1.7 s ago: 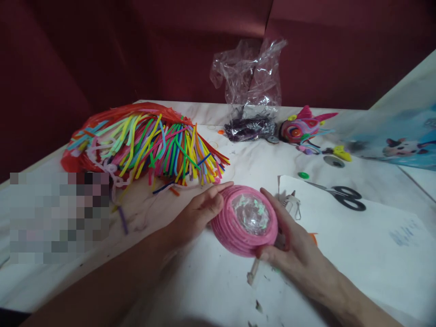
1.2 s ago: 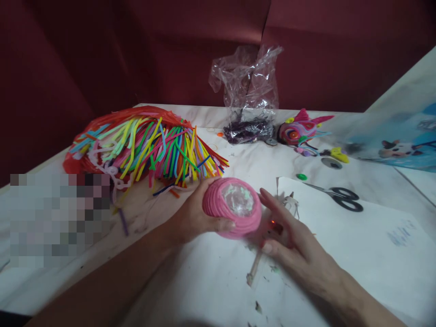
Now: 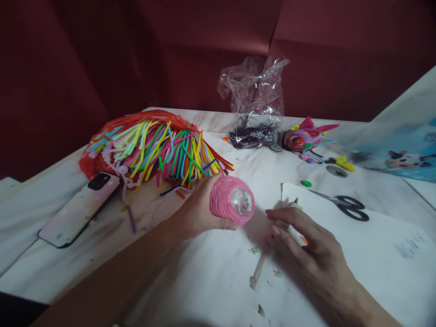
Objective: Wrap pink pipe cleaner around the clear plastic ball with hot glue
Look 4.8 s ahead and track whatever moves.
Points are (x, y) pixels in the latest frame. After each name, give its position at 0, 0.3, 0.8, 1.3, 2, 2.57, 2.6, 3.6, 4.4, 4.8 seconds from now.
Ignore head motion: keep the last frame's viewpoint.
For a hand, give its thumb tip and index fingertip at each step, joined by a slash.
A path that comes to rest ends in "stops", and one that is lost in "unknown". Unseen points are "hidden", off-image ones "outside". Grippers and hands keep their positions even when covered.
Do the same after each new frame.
left hand: (237, 231)/(226, 176) (239, 225)/(226, 178) (236, 211)/(228, 181) (238, 214)/(231, 181) (235, 205)/(230, 179) (233, 203)/(231, 180) (233, 204)/(232, 180) (235, 202)/(229, 178) (237, 204)/(233, 178) (234, 199)/(229, 178)
right hand: (277, 227)/(268, 218) (256, 244)/(241, 218) (250, 244)/(237, 215) (257, 240)/(243, 210) (251, 246)/(233, 217) (251, 246)/(237, 217) (249, 246)/(236, 217) (249, 250)/(244, 209) (246, 253)/(241, 211) (259, 260)/(237, 245)

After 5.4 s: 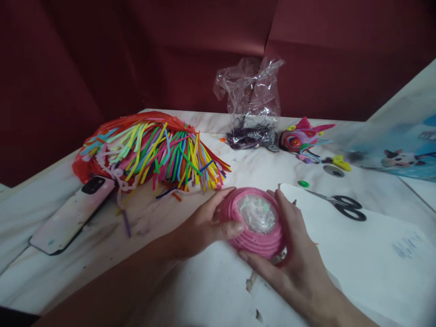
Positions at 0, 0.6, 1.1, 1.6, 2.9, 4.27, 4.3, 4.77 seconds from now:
clear plastic ball wrapped in pink: (252, 223) (245, 225) (242, 225) (240, 226) (230, 230) (226, 221) (224, 218) (222, 205)
left hand: (247, 222)/(246, 191) (237, 230)/(241, 192) (234, 231)/(243, 196) (231, 234)/(245, 199) (227, 208)/(232, 200) (227, 245)/(229, 190) (226, 242)/(228, 187) (226, 231)/(213, 174)
right hand: (246, 245)/(277, 191) (241, 245)/(263, 198) (238, 246)/(261, 198) (235, 248)/(257, 200) (235, 252)/(256, 203) (242, 257)/(240, 208) (245, 255)/(246, 205) (249, 254)/(250, 210)

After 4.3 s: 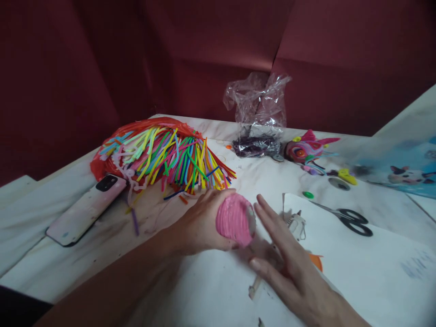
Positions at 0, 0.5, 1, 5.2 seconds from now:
clear plastic ball wrapped in pink: (234, 219) (230, 205) (230, 205) (238, 200)
left hand: (235, 242)/(238, 190) (236, 231)/(224, 177) (220, 196)/(218, 185) (249, 249)/(242, 257)
right hand: (256, 252)/(256, 207) (258, 252)/(260, 212) (257, 258)/(253, 217) (295, 254)/(296, 278)

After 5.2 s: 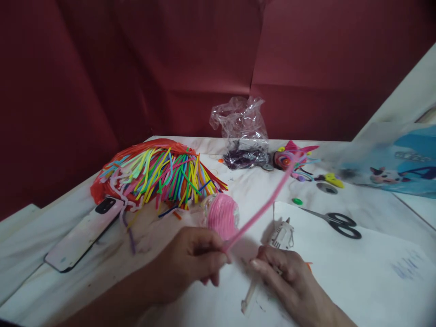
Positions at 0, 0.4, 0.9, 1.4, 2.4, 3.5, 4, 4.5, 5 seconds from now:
clear plastic ball wrapped in pink: (221, 215) (221, 215) (226, 214) (218, 204) (214, 201) (218, 209) stops
pink pipe cleaner: (270, 202) (310, 200) (307, 190) (294, 201) (263, 214) stops
white hot glue gun: (280, 241) (280, 241) (280, 241) (280, 241) (268, 253) (285, 274) (281, 256) (272, 243) (263, 241)
left hand: (217, 256)/(214, 265) (247, 231)/(237, 223) (227, 233)/(230, 195) (225, 225)/(213, 183) (222, 226)/(206, 181) (223, 236)/(209, 187) unknown
right hand: (254, 257)/(262, 281) (274, 227)/(273, 247) (293, 207)/(297, 226) (321, 227)/(335, 239) (287, 270)/(278, 242) (308, 279)/(284, 243) (301, 262)/(282, 231) (295, 255)/(278, 228) (281, 257)/(266, 230)

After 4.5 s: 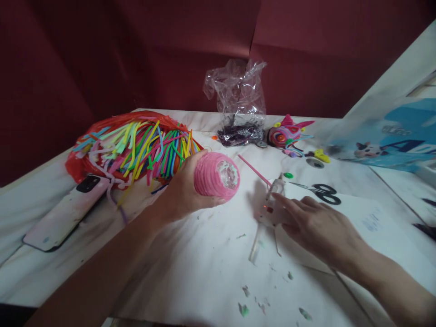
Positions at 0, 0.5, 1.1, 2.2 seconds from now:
clear plastic ball wrapped in pink: (217, 177) (216, 176) (217, 187) (223, 187)
left hand: (225, 201)/(208, 153) (225, 200)/(209, 152) (220, 209)/(220, 166) (245, 238)/(245, 242)
right hand: (290, 218)/(276, 194) (278, 221)/(265, 197) (279, 216)/(271, 195) (288, 222)/(280, 201)

